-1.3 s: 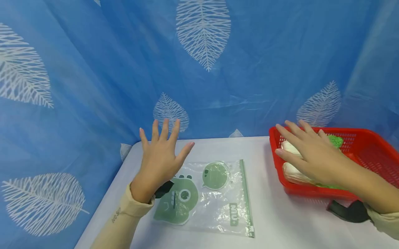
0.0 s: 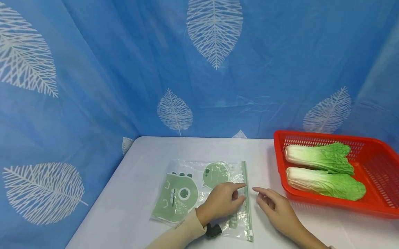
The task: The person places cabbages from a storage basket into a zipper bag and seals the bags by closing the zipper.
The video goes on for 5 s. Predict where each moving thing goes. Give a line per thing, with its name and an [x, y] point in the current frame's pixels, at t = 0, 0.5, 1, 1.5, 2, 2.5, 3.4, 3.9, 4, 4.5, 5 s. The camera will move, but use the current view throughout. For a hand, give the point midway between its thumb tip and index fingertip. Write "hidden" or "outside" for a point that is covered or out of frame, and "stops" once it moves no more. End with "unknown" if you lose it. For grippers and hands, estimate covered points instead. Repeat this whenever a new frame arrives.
clear zipper bag with green dinosaur print: [203, 198] [203, 198] [202, 197] [207, 198] [208, 195] [211, 195] [216, 200] [217, 198] [217, 197] stops
left hand: [248, 192] [253, 200] [249, 201] [254, 204] [248, 197] [244, 194] [234, 191] [229, 180] [227, 179] [223, 174] [226, 178]

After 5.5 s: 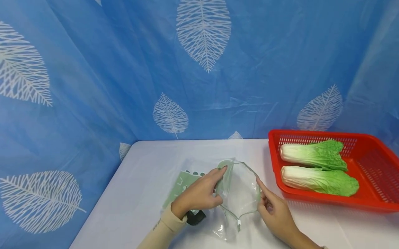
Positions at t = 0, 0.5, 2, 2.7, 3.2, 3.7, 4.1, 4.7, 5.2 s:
clear zipper bag with green dinosaur print: [213, 197] [210, 195] [202, 191] [202, 191] [201, 191] [201, 190] [200, 190] [198, 190] [191, 187]
napa cabbage with rounded leaves: [319, 181] [319, 181] [318, 180] [319, 180] [316, 176] [309, 161] [286, 164] [249, 185] [243, 192]
left hand: [225, 182] [228, 182] [220, 176] [220, 176] stops
right hand: [261, 192] [254, 191] [295, 175] [293, 175] [300, 167] [298, 148] [276, 153] [239, 176] [231, 185]

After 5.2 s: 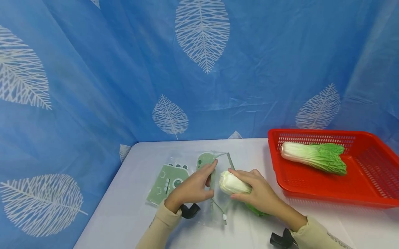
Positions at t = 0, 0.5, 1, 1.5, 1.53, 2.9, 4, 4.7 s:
clear zipper bag with green dinosaur print: [192, 187] [188, 188] [188, 188] [188, 187] [188, 187] [183, 179] [179, 179] [181, 177]
napa cabbage with rounded leaves: [244, 191] [237, 193] [238, 194] [236, 198] [236, 198] [221, 185] [216, 187] [211, 193]
left hand: [217, 175] [215, 176] [215, 176] [216, 177] [216, 177] [211, 168] [208, 165] [207, 165]
right hand: [231, 184] [239, 182] [249, 189] [244, 194] [244, 194] [224, 177] [235, 173] [220, 189]

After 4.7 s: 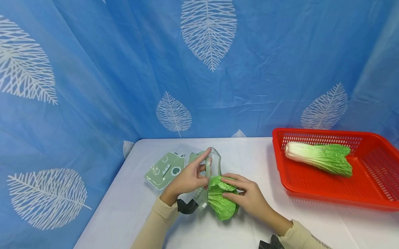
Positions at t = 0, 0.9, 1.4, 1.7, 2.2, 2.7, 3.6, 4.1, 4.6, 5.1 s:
clear zipper bag with green dinosaur print: [184, 174] [185, 166] [178, 172] [186, 172] [184, 170] [189, 169] [209, 167] [211, 161] [209, 147] [205, 151]
napa cabbage with rounded leaves: [214, 191] [212, 177] [211, 180] [212, 175] [206, 168] [202, 164] [207, 148] [208, 142] [210, 147] [204, 167]
left hand: [211, 163] [207, 160] [208, 159] [197, 153] [187, 148] [186, 147] [190, 136] [189, 129] [185, 118] [179, 116]
right hand: [223, 188] [222, 172] [216, 170] [228, 159] [223, 171] [218, 165] [232, 140] [233, 129] [227, 110] [226, 112]

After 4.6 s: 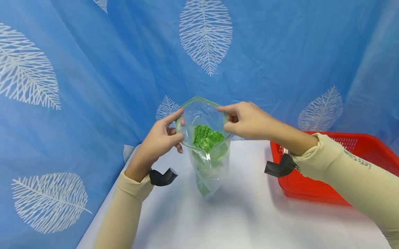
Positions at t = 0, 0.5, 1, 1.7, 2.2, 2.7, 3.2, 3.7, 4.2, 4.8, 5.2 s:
clear zipper bag with green dinosaur print: [208, 149] [204, 153] [171, 147] [208, 171] [209, 175] [207, 175] [206, 175] [204, 173] stops
napa cabbage with rounded leaves: [209, 149] [203, 169] [165, 161] [195, 182] [199, 186] [199, 184] [196, 183] stops
left hand: [184, 121] [179, 119] [160, 119] [220, 145] [231, 154] [230, 153] [225, 152] [221, 149] stops
right hand: [225, 113] [223, 115] [204, 131] [242, 163] [246, 176] [258, 162] [289, 138] [299, 142] [295, 149] [291, 152] [290, 150]

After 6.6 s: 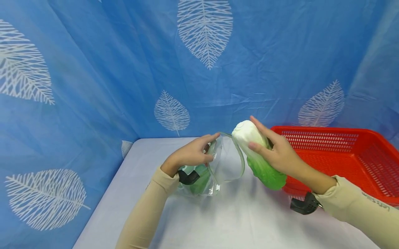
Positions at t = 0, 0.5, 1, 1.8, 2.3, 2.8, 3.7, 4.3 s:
clear zipper bag with green dinosaur print: [204, 169] [204, 173] [200, 176] [199, 176] [198, 178] [197, 179] [192, 177] [191, 179]
napa cabbage with rounded leaves: [195, 178] [195, 180] [194, 180] [192, 180] [191, 181] [191, 183] [186, 182] [185, 183]
napa cabbage with frilly leaves: [259, 155] [249, 180] [245, 189] [244, 190] [247, 188] [243, 183] [231, 187] [229, 190]
left hand: [218, 145] [220, 149] [225, 156] [224, 157] [225, 159] [228, 164] [218, 157] [220, 159]
right hand: [252, 132] [238, 158] [237, 175] [247, 184] [244, 179] [236, 175] [241, 179] [238, 182]

